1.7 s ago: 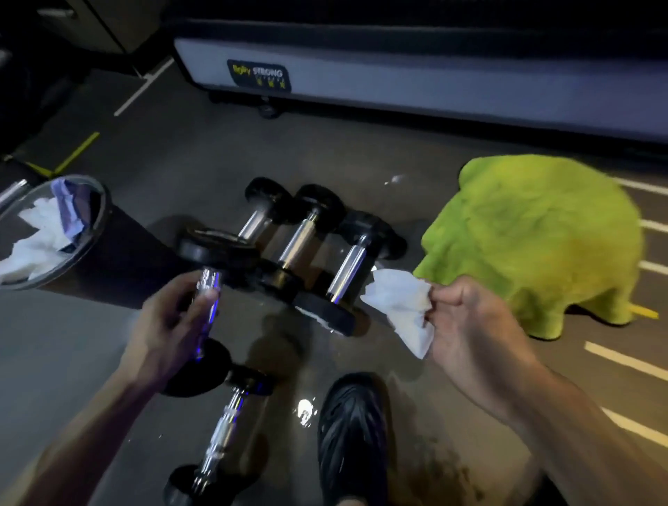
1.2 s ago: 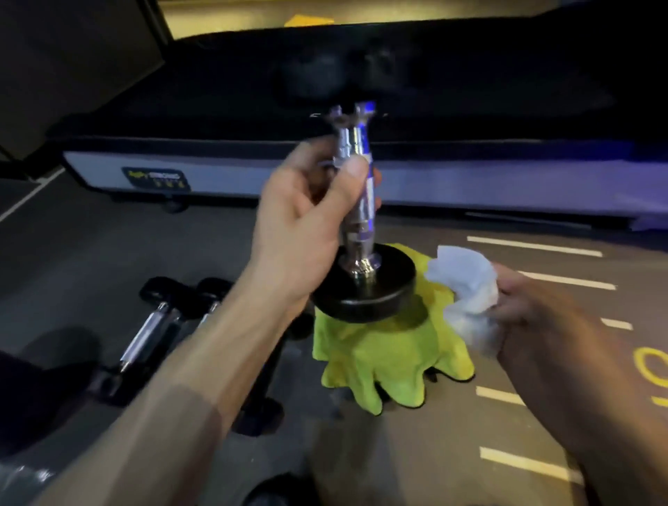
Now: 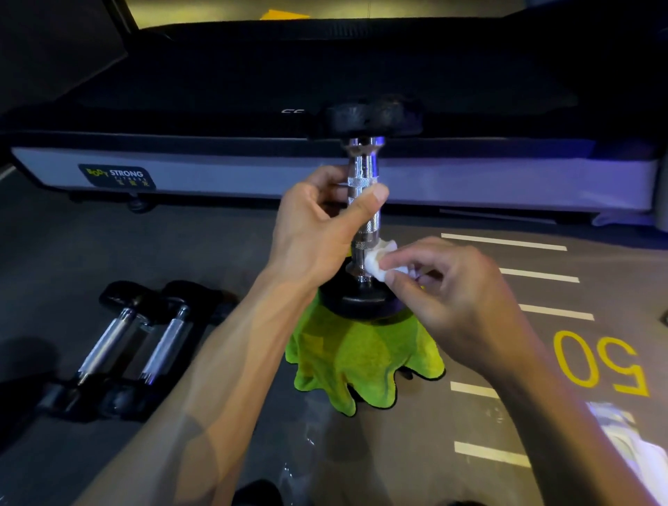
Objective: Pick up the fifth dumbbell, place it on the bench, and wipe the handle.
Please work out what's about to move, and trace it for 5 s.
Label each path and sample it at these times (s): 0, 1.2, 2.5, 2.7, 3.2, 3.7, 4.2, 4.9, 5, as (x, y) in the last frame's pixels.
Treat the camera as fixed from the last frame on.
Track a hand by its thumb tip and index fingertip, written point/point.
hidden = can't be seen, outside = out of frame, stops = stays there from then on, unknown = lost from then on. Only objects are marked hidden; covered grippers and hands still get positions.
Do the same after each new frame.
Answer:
black dumbbell with chrome handle: (364, 207) (372, 215) (373, 205) (371, 204) (374, 201) (372, 206) (376, 205) (384, 202) (384, 202)
white wet wipe: (382, 260) (364, 282) (378, 254) (365, 265) (359, 252) (364, 191) (382, 195) (406, 191) (418, 180)
left hand: (382, 193)/(370, 184) (396, 208)/(362, 105) (402, 179)/(369, 98) (366, 108)/(368, 89) (369, 107)/(374, 90) (373, 107)/(381, 90) (360, 94)/(381, 86) (388, 92)/(397, 89) (385, 89)/(394, 87)
right hand: (387, 275)/(376, 268) (366, 284)/(341, 278) (395, 268)/(373, 260) (369, 272)/(350, 265) (366, 255)/(356, 253) (383, 198)/(370, 189) (398, 207)/(391, 196) (405, 191)/(407, 176) (426, 170)/(433, 166)

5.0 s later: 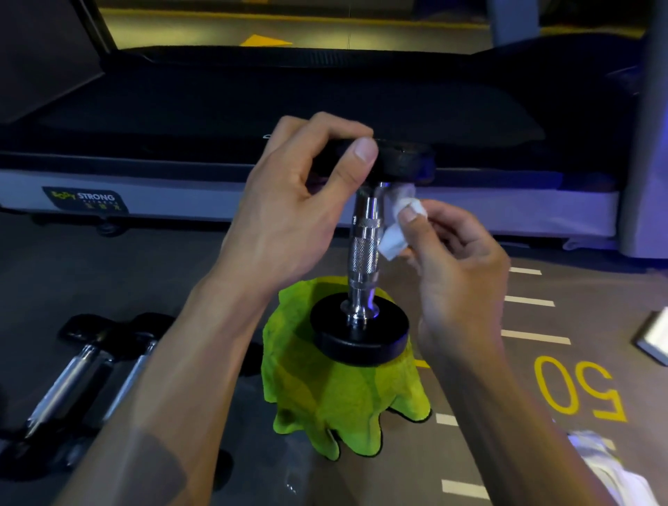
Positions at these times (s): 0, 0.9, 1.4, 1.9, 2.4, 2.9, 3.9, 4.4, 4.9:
black dumbbell with chrome handle: (365, 248) (353, 249) (356, 252) (355, 257) (358, 255) (346, 260) (334, 267) (334, 270) (333, 262)
white wet wipe: (399, 223) (368, 219) (361, 231) (355, 242) (338, 308) (362, 321) (332, 328) (309, 326) (337, 306)
left hand: (365, 138)/(374, 134) (353, 141)/(360, 135) (366, 147)/(370, 138) (352, 152)/(359, 140) (357, 158)/(365, 146) (362, 174)/(335, 156) (352, 178)/(314, 157) (351, 185)/(309, 160) (344, 174)/(312, 158)
right hand: (407, 213)/(413, 209) (371, 235)/(364, 218) (376, 221)/(366, 215) (370, 264)/(355, 246) (347, 318)/(334, 316) (369, 323)/(357, 320) (341, 332)/(328, 329) (316, 337)/(314, 347) (337, 319)/(326, 315)

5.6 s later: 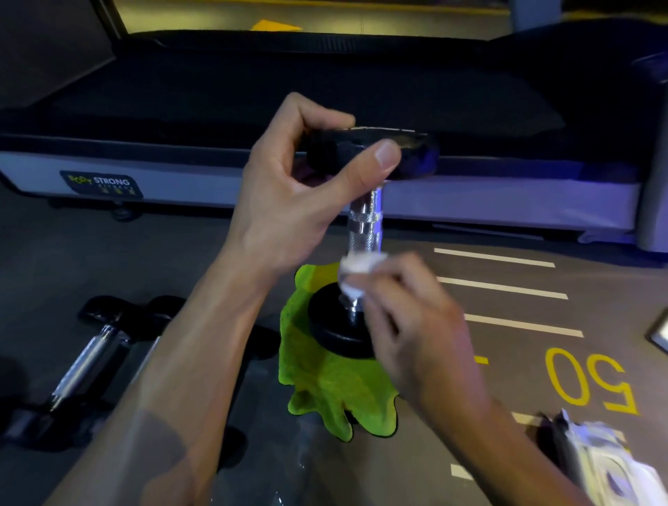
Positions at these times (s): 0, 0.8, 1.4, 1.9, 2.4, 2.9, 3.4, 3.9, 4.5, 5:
black dumbbell with chrome handle: (364, 237) (363, 245) (361, 237) (364, 241) (366, 242) (363, 243) (365, 240) (370, 235) (355, 238) (341, 239)
white wet wipe: (359, 269) (348, 293) (360, 242) (364, 213) (384, 209) (365, 195) (385, 216) (348, 288) (327, 302) (369, 294)
left hand: (383, 151)/(347, 136) (398, 162)/(357, 141) (356, 117)/(351, 135) (379, 119)/(370, 133) (369, 124)/(359, 141) (378, 118)/(364, 137) (373, 117)/(364, 137) (379, 113)/(362, 137) (339, 125)/(336, 136) (310, 120)/(339, 127)
right hand: (370, 287)/(351, 270) (354, 316)/(340, 306) (361, 258)/(349, 244) (380, 215)/(365, 197) (402, 193)/(396, 195) (368, 195)/(364, 195) (392, 233)/(383, 210) (356, 315)/(333, 305) (343, 319)/(318, 325) (380, 308)/(361, 304)

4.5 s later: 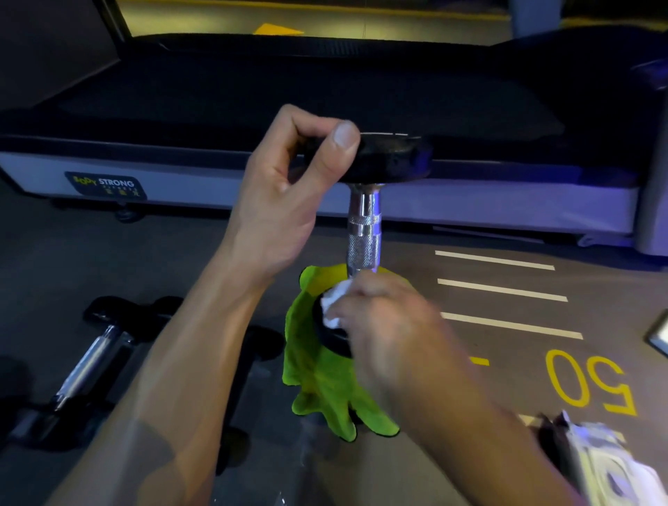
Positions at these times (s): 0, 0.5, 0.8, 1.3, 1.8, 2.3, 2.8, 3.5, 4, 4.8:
black dumbbell with chrome handle: (364, 240) (351, 240) (344, 242) (356, 241) (369, 243) (368, 243) (363, 244) (367, 241) (370, 246) (343, 250)
white wet wipe: (335, 303) (375, 294) (365, 294) (336, 309) (370, 282) (349, 281) (369, 211) (383, 207) (362, 220) (367, 212)
left hand: (350, 131)/(347, 141) (322, 126)/(350, 132) (326, 140)/(332, 135) (365, 150)/(356, 137) (386, 153)/(379, 141) (387, 151)/(379, 138) (376, 142)/(375, 139) (383, 135)/(382, 133) (394, 137)/(388, 132) (342, 159)/(340, 143)
right hand: (351, 319)/(325, 325) (386, 309)/(368, 304) (369, 294)/(346, 290) (340, 341)/(334, 341) (381, 297)/(372, 279) (356, 306)/(339, 301) (383, 232)/(370, 218) (395, 200)/(394, 204) (367, 201)/(369, 203) (372, 196)/(366, 193)

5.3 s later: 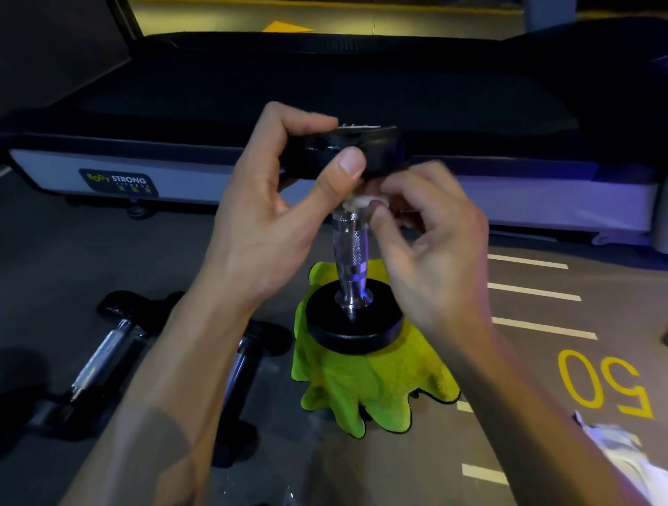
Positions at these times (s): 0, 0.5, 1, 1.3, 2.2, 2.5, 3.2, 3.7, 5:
black dumbbell with chrome handle: (351, 239) (347, 238) (346, 238) (348, 239) (354, 241) (351, 238) (361, 246) (382, 248) (384, 247)
white wet wipe: (366, 202) (353, 276) (396, 260) (397, 257) (396, 271) (389, 295) (344, 300) (367, 301) (365, 297)
left hand: (346, 153)/(328, 135) (344, 152)/(327, 136) (346, 155)/(325, 139) (353, 160)/(332, 139) (372, 159)/(347, 136) (363, 155)/(339, 135) (390, 164)/(358, 135) (436, 165)/(398, 135) (428, 169)/(393, 137)
right hand: (382, 209)/(371, 203) (358, 290)/(345, 289) (406, 232)/(405, 244) (398, 217)/(418, 240) (390, 247)/(386, 248) (402, 283)/(378, 267) (336, 306)/(344, 266) (356, 314)/(354, 280) (356, 308)/(353, 273)

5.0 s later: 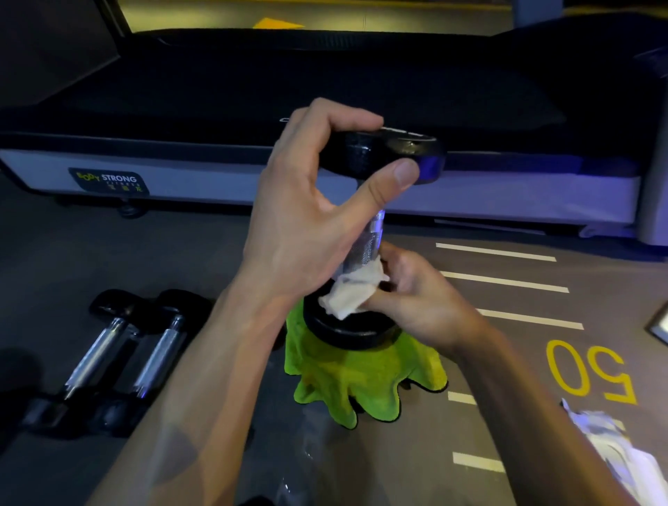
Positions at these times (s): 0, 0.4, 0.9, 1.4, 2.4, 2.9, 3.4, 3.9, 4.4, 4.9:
black dumbbell with chrome handle: (366, 238) (365, 238) (346, 230) (337, 227) (350, 230) (348, 228) (367, 233) (366, 236) (363, 243) (332, 216)
white wet wipe: (353, 289) (356, 280) (353, 275) (344, 258) (343, 211) (356, 224) (362, 275) (399, 198) (392, 219) (335, 261)
left hand: (406, 162)/(373, 131) (403, 163)/(370, 131) (364, 145)/(336, 125) (345, 145)/(317, 126) (379, 147)/(349, 121) (370, 143)/(341, 120) (408, 153)/(377, 128) (398, 150)/(370, 123) (402, 165)/(372, 129) (357, 158)/(328, 130)
right hand: (343, 300)/(341, 265) (348, 286)/(371, 285) (357, 280)/(341, 295) (363, 229)/(340, 241) (368, 180)/(339, 212) (338, 237)/(334, 244) (341, 287)/(353, 268) (367, 201)/(366, 214) (384, 187)/(369, 190) (340, 257)/(347, 182)

